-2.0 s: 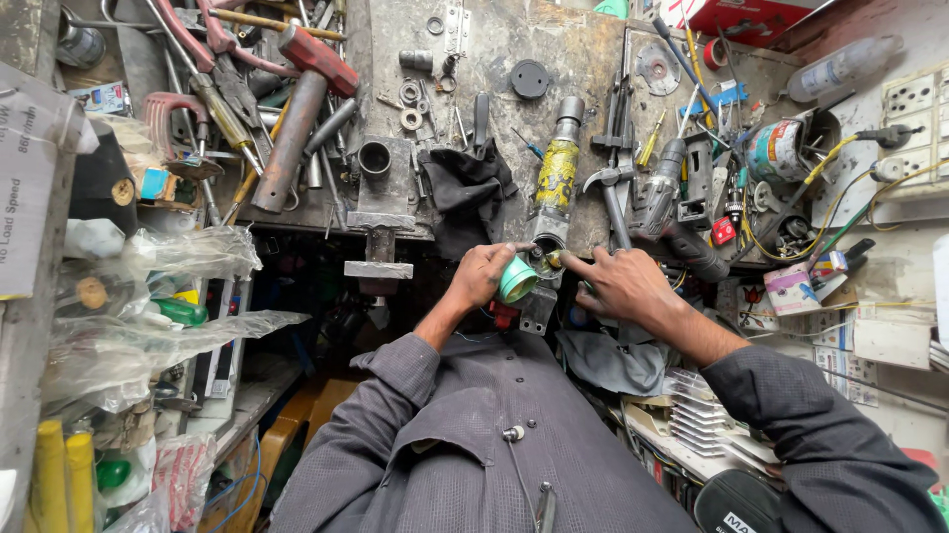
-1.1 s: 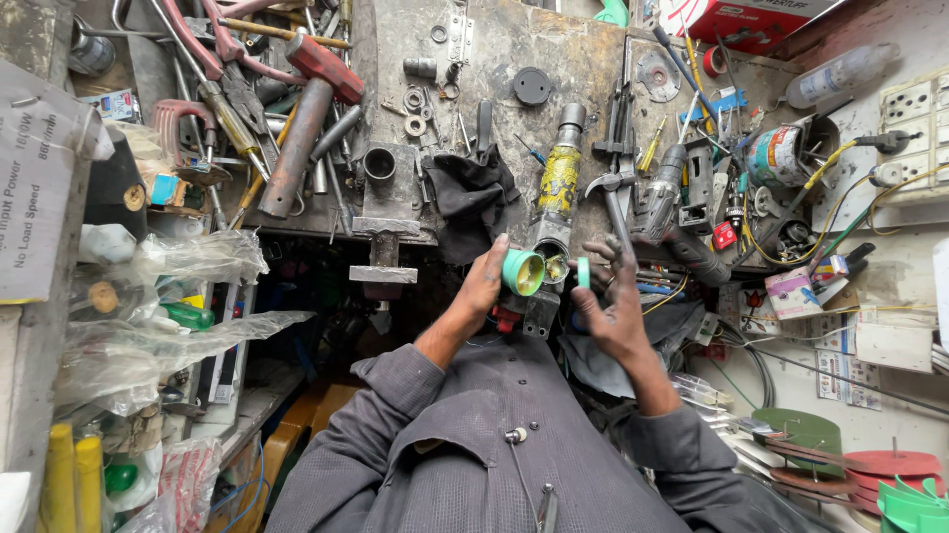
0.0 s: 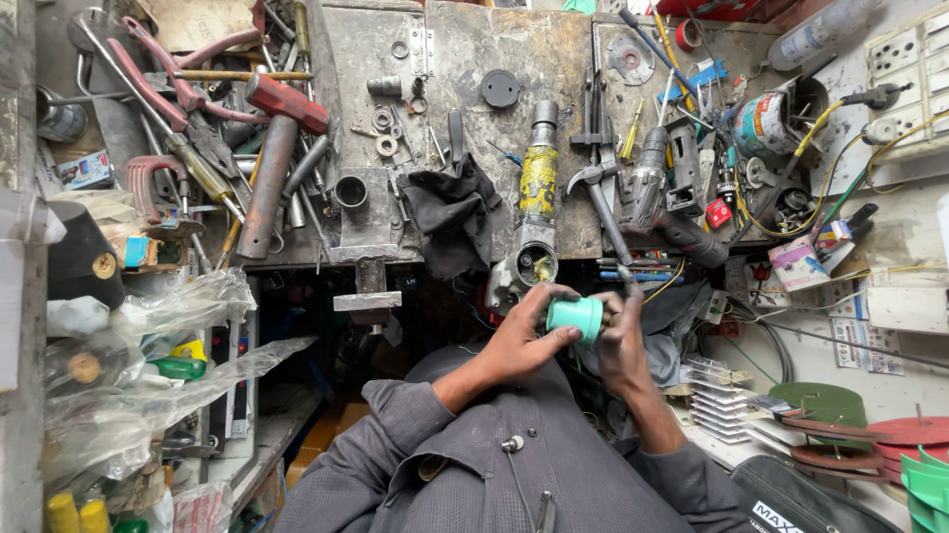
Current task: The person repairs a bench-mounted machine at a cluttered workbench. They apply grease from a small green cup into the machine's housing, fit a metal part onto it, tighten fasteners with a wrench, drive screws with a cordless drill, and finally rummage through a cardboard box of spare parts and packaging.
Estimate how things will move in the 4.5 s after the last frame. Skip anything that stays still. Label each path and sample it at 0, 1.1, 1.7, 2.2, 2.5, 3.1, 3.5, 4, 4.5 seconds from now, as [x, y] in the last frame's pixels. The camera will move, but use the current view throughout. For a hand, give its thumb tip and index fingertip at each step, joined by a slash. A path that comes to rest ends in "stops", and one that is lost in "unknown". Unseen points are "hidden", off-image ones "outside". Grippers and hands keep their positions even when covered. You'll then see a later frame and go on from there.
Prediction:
small green grease cup: [568, 318] [558, 306] [438, 166] [326, 106] [336, 121] [364, 121] stops
round green lid: [592, 320] [569, 301] [444, 149] [324, 98] [340, 118] [363, 116] stops
left hand: [576, 335]/[574, 296] [552, 333]/[561, 298] [443, 180]/[410, 135] [344, 127]/[319, 69] [339, 144]/[330, 94] [417, 165]/[410, 112] [485, 254]/[481, 213] [549, 282]/[525, 226] [558, 283]/[535, 226]
right hand: [614, 334]/[625, 274] [588, 275]/[579, 254] [602, 274]/[582, 251] [605, 287]/[563, 263] [598, 296]/[558, 270] [544, 294]/[530, 263] [565, 274]/[531, 242] [597, 281]/[556, 261] [587, 273]/[573, 257]

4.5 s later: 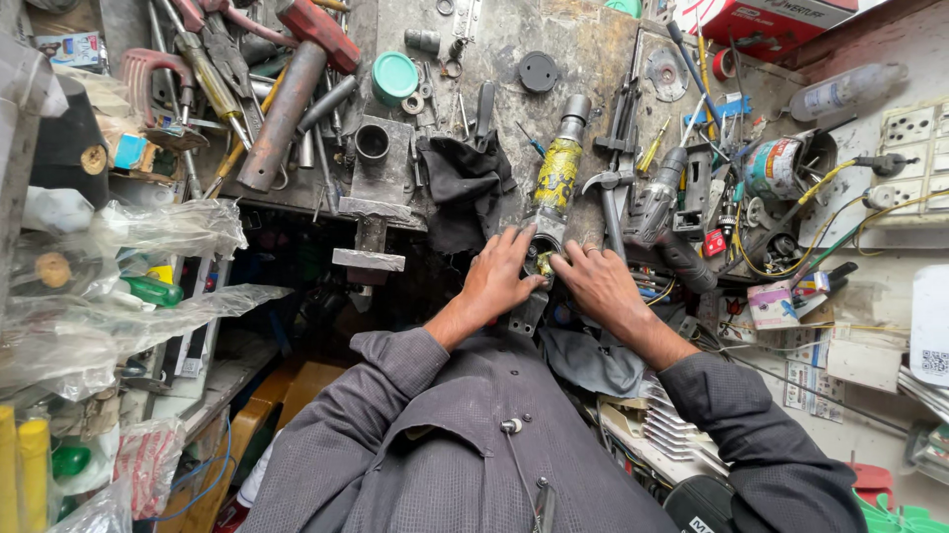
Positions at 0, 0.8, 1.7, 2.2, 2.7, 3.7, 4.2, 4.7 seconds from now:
black cloth rag: [464, 187] [464, 187] [503, 174] [512, 208] [511, 224] [481, 178] [478, 198] [478, 198]
left hand: [542, 283]/[531, 223] [540, 281]/[527, 221] [475, 176]/[468, 170] [443, 156]/[450, 154] [447, 152]/[472, 162] [471, 168]/[463, 164] [480, 252]/[462, 217] [462, 305]/[454, 282]
right hand: [571, 279]/[560, 261] [571, 299]/[567, 254] [540, 263]/[571, 209] [452, 260]/[462, 218] [523, 260]/[486, 280] [523, 247]/[490, 239] [521, 71]/[541, 39] [498, 86]/[537, 58]

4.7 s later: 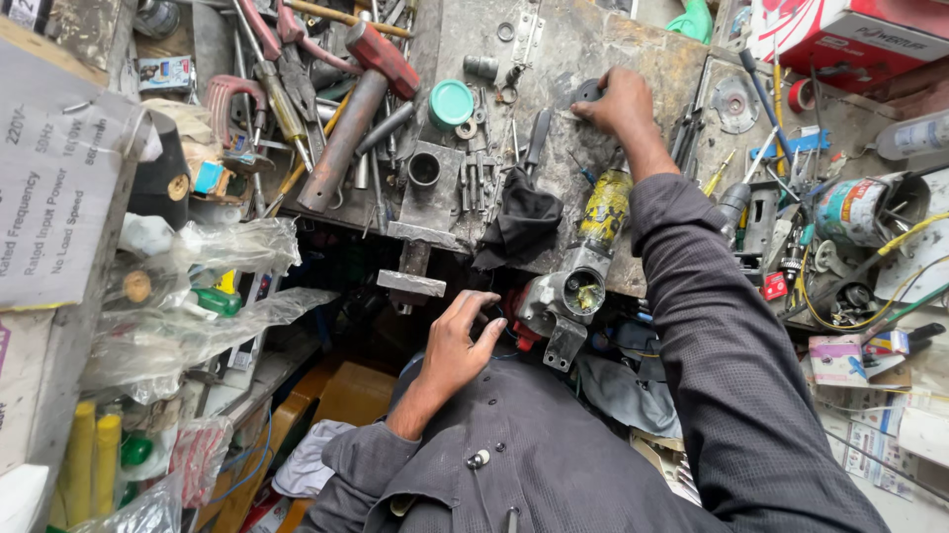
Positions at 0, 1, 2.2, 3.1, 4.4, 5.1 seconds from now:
round black housing cap: [587, 96] [596, 289] [596, 279] [643, 340] [594, 283] [585, 282]
left hand: [502, 321]/[495, 297] [544, 315]/[544, 292] [543, 319]/[540, 297] [566, 346]/[573, 314] [535, 316]/[535, 294] [550, 343]/[546, 286]
right hand: [555, 102]/[598, 75] [597, 317]/[590, 276] [576, 287]/[609, 248] [686, 346]/[621, 297] [578, 303]/[593, 256] [567, 302]/[589, 255]

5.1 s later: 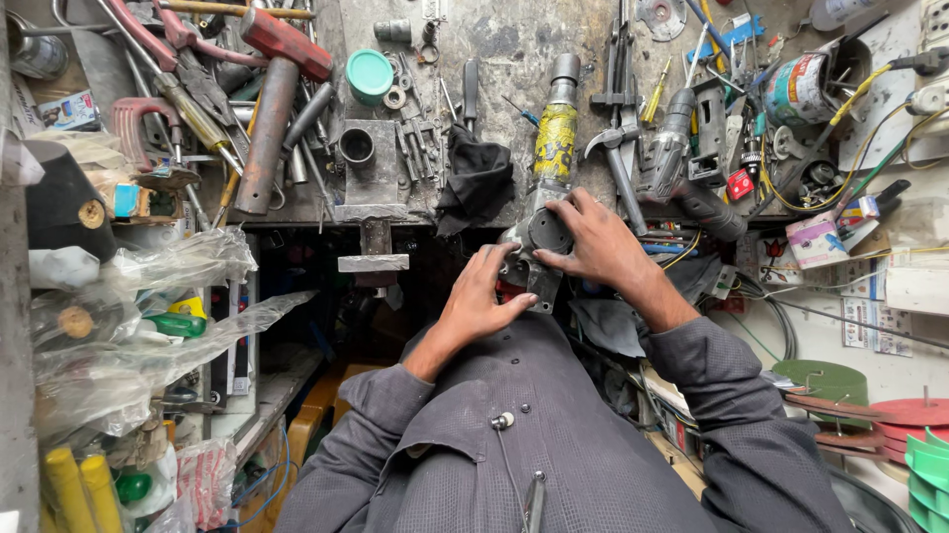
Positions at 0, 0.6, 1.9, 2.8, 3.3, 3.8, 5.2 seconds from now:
left hand: [532, 300]/[515, 245] [546, 309]/[513, 227] [545, 323]/[509, 224] stops
right hand: [541, 256]/[552, 204] [522, 243]/[575, 213] [522, 241]/[571, 216] [523, 247]/[567, 215] [527, 243]/[569, 216] [524, 252]/[562, 210] [519, 232]/[552, 196]

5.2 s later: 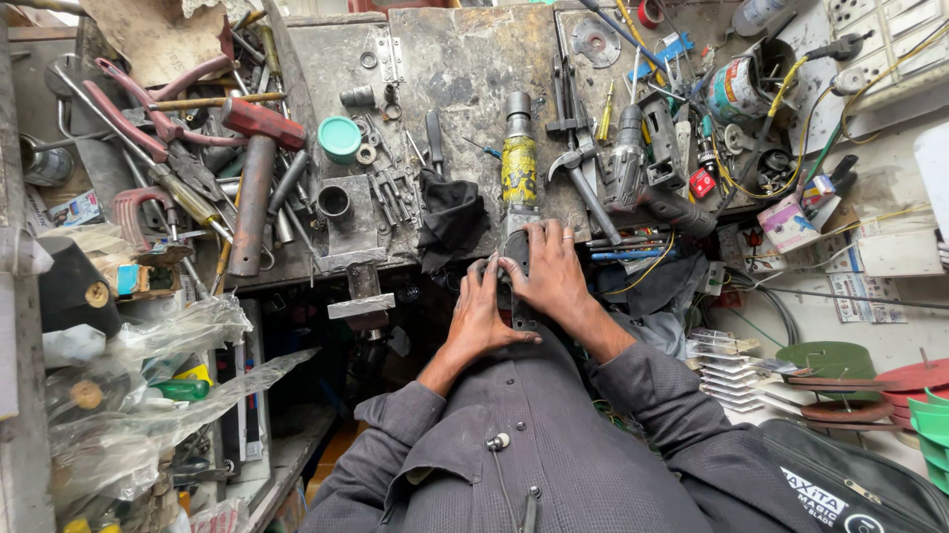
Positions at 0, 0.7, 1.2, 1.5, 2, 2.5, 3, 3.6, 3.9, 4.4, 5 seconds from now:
flat silver pin wrench: hidden hidden [589, 158] [589, 158] [589, 158] [589, 158] [589, 158] [589, 158] [576, 199] [556, 262] [547, 275]
claw hammer: [586, 190] [586, 190] [565, 196] [561, 209] stops
left hand: [539, 342]/[492, 251] [533, 348]/[485, 257] [526, 346]/[480, 253] [526, 347]/[480, 253] [535, 345]/[487, 253] [539, 343]/[489, 251] [535, 348]/[487, 256] [536, 350]/[490, 258] [536, 351]/[491, 257] [534, 349]/[487, 257] [526, 321]/[491, 247]
right hand: [504, 262]/[529, 223] [500, 262]/[537, 238] [547, 207]/[565, 188] [568, 197]/[580, 172] [585, 170]/[593, 150] [586, 165]/[600, 146] [602, 123]/[606, 116] [565, 147]/[597, 139] [567, 143]/[588, 143] [560, 275]/[551, 268] [543, 281]/[549, 280]

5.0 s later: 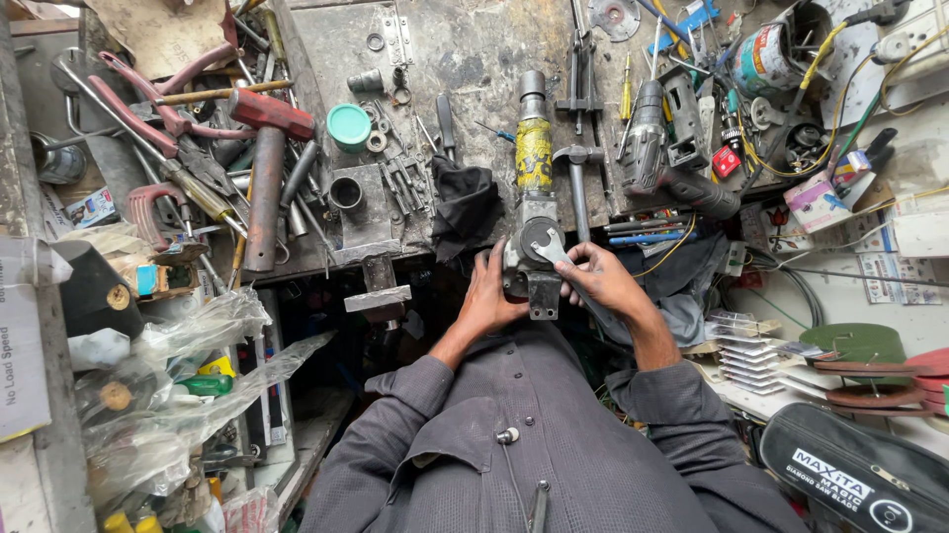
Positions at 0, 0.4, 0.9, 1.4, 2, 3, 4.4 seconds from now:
flat silver pin wrench: [564, 261] [574, 271] [511, 252] [536, 243] [571, 252] [596, 253] [511, 255]
left hand: [540, 304]/[503, 229] [541, 287]/[514, 228] [537, 294]/[519, 240] [535, 279]/[512, 224] [528, 274]/[499, 229] [551, 282]/[524, 228] [534, 262]/[530, 222]
right hand: [557, 262]/[563, 261] [597, 294]/[594, 317] [489, 243]/[466, 244] [535, 258]/[519, 267] [588, 250]/[601, 275] [613, 264]/[623, 290] [506, 275]/[482, 274]

